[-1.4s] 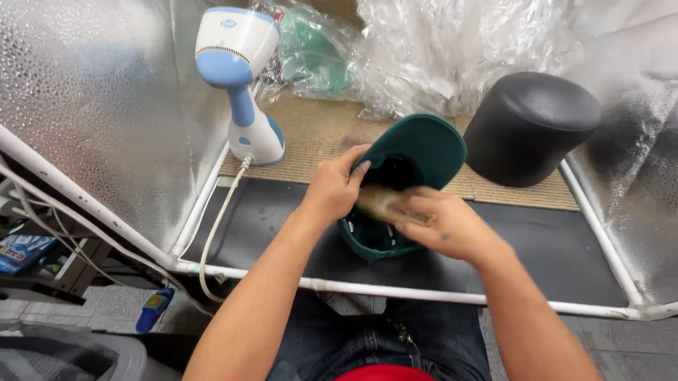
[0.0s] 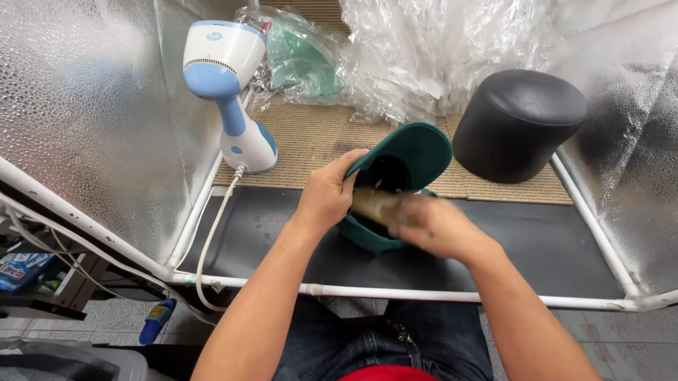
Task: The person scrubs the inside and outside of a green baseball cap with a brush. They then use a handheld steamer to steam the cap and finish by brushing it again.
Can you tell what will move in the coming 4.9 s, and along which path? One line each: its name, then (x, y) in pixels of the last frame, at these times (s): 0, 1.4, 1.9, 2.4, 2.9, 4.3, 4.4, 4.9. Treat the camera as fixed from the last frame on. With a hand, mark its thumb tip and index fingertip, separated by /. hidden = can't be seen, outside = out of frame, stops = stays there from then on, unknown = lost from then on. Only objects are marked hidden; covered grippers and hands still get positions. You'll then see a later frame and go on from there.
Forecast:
green baseball cap: (394, 182) (391, 179) (394, 200) (423, 172) (411, 171) (409, 181) (409, 190) (406, 184)
wooden scrub brush: (381, 206) (403, 212) (403, 191) (402, 224) (407, 189) (392, 208) (372, 256) (400, 197)
left hand: (355, 164)/(372, 151) (359, 165)/(373, 145) (379, 161)/(386, 161) (387, 147)/(405, 139) (384, 164)/(403, 147) (386, 160)/(401, 141) (384, 159)/(401, 144) (384, 162)/(396, 146)
right hand: (392, 230)/(390, 219) (414, 236)/(410, 215) (409, 227)/(413, 205) (410, 248)/(412, 231) (407, 222)/(411, 202) (399, 243)/(403, 223) (377, 278)/(375, 260) (401, 227)/(406, 207)

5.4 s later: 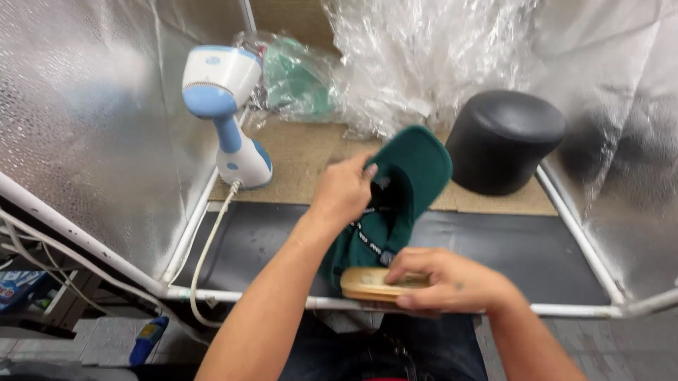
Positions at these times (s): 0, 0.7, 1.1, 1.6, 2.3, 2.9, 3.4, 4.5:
green baseball cap: (390, 206) (394, 193) (387, 184) (358, 180) (379, 201) (374, 207) (378, 192) (381, 220)
wooden scrub brush: (379, 285) (388, 199) (383, 203) (408, 200) (392, 159) (379, 216) (368, 230) (387, 188)
left hand: (371, 167)/(375, 156) (367, 167)/(377, 157) (349, 169)/(353, 160) (320, 194)/(310, 177) (342, 227)/(344, 217) (346, 245)/(346, 229) (347, 238)/(344, 222) (344, 252)/(347, 238)
right hand: (398, 300)/(389, 287) (392, 225)/(393, 206) (392, 230)/(393, 210) (413, 222)/(419, 202) (398, 176)/(398, 159) (387, 233)/(384, 218) (374, 229)/(370, 216) (402, 209)/(404, 198)

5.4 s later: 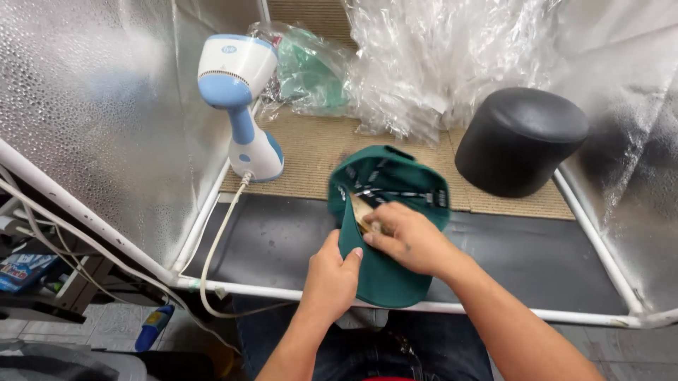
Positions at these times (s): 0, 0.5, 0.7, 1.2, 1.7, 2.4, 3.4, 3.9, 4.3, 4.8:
green baseball cap: (389, 212) (389, 229) (385, 227) (385, 238) (385, 221) (389, 205) (374, 210) (378, 207) (375, 203) (390, 181)
wooden scrub brush: (367, 215) (393, 196) (383, 201) (402, 203) (373, 220) (412, 183) (419, 195) (364, 238) (394, 202) (413, 228)
left hand: (355, 249)/(360, 244) (353, 259)/(355, 243) (353, 258)/(355, 241) (346, 259)/(346, 241) (342, 251)/(341, 227) (407, 275)/(349, 232) (333, 239)/(337, 243) (340, 240)/(335, 226) (334, 228)/(327, 225) (347, 178)/(348, 161)
right hand: (367, 236)/(364, 222) (408, 210)/(417, 210) (392, 230)/(396, 219) (413, 225)/(416, 213) (383, 246)/(382, 233) (411, 200)/(419, 189) (420, 215)/(430, 207) (375, 267)/(374, 252) (403, 224)/(409, 218) (423, 232)/(420, 219)

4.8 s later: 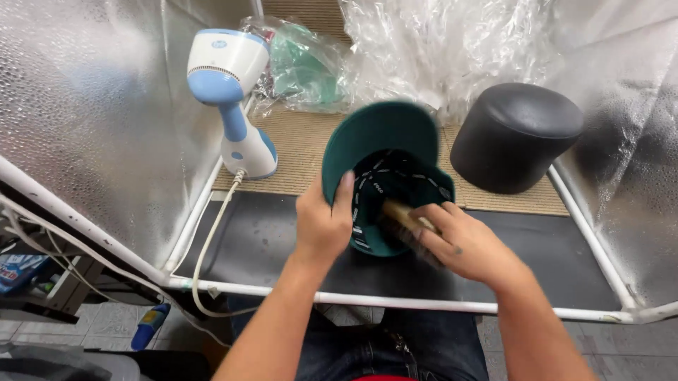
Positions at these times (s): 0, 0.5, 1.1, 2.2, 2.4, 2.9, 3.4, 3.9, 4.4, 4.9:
green baseball cap: (386, 178) (386, 197) (415, 188) (386, 205) (426, 200) (429, 205) (425, 200) (403, 202) (414, 191) (403, 201)
wooden scrub brush: (409, 225) (380, 256) (396, 222) (394, 159) (352, 206) (362, 216) (360, 200) (381, 160) (362, 196) (384, 156)
left hand: (342, 175)/(343, 158) (361, 159)/(360, 151) (406, 169)/(413, 153) (362, 231)/(353, 217) (373, 249)/(362, 229) (370, 246)/(356, 223) (364, 233)/(357, 224) stops
right hand: (419, 228)/(416, 215) (394, 268)/(383, 256) (404, 244)/(406, 224) (401, 190)/(412, 156) (370, 225)/(359, 206) (380, 237)/(367, 209) (373, 228)/(363, 185) (390, 191)/(394, 150) (373, 222)/(368, 179) (388, 183)/(395, 145)

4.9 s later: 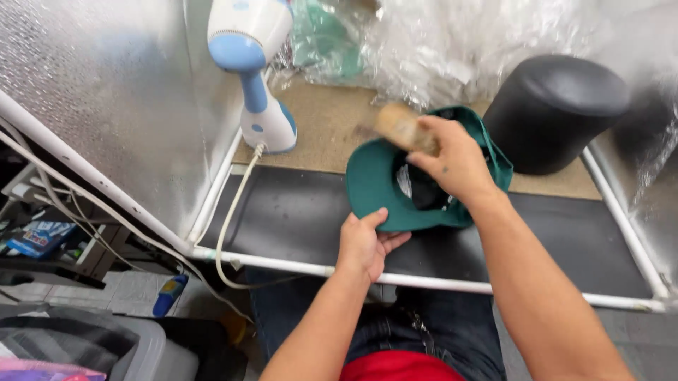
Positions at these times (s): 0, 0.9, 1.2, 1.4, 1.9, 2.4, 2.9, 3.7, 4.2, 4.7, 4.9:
green baseball cap: (424, 178) (437, 164) (429, 176) (431, 176) (429, 175) (430, 177) (428, 175) (381, 167) (378, 165) (386, 167) (388, 168)
wooden scrub brush: (407, 130) (368, 197) (388, 143) (392, 153) (390, 139) (394, 138) (420, 126) (449, 160) (422, 199) (448, 177) (456, 180)
left hand: (385, 210)/(376, 200) (388, 206)/(376, 194) (385, 208)/(376, 198) (386, 209)/(376, 199) (387, 209)/(377, 200) (390, 209)/(379, 199) (398, 216)/(377, 199) (378, 209)/(359, 195) (372, 201)/(372, 197) (370, 194)/(378, 199) (377, 198)/(380, 200)
right hand: (410, 159)/(419, 119) (384, 219)/(372, 178) (391, 175)/(401, 132) (404, 179)/(403, 140) (397, 168)/(404, 129) (406, 168)/(411, 131) (420, 151)/(436, 116) (448, 190)/(462, 160) (433, 225)/(439, 195) (449, 212)/(465, 179) (467, 208)/(477, 177)

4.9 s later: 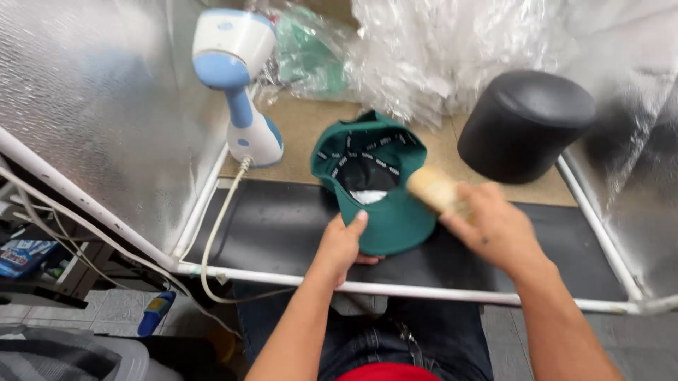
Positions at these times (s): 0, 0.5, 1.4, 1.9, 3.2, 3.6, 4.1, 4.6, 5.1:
green baseball cap: (373, 182) (385, 182) (380, 187) (386, 185) (399, 182) (388, 185) (394, 184) (376, 184) (382, 178)
wooden scrub brush: (439, 194) (375, 184) (436, 180) (368, 182) (407, 148) (390, 165) (412, 167) (407, 178) (374, 199)
left hand: (362, 212)/(366, 213) (371, 224)/(371, 214) (365, 222)/(359, 211) (365, 221)/(362, 209) (369, 216)/(367, 205) (352, 200)/(349, 185) (366, 218)/(337, 199) (331, 212)/(341, 224) (337, 209)/(340, 200)
right hand: (450, 220)/(459, 190) (382, 192)/(373, 164) (442, 208)/(443, 188) (383, 199)/(385, 185) (408, 174)/(417, 152) (397, 189)/(401, 174) (419, 180)/(426, 174) (414, 195)/(417, 187) (389, 231)/(392, 215)

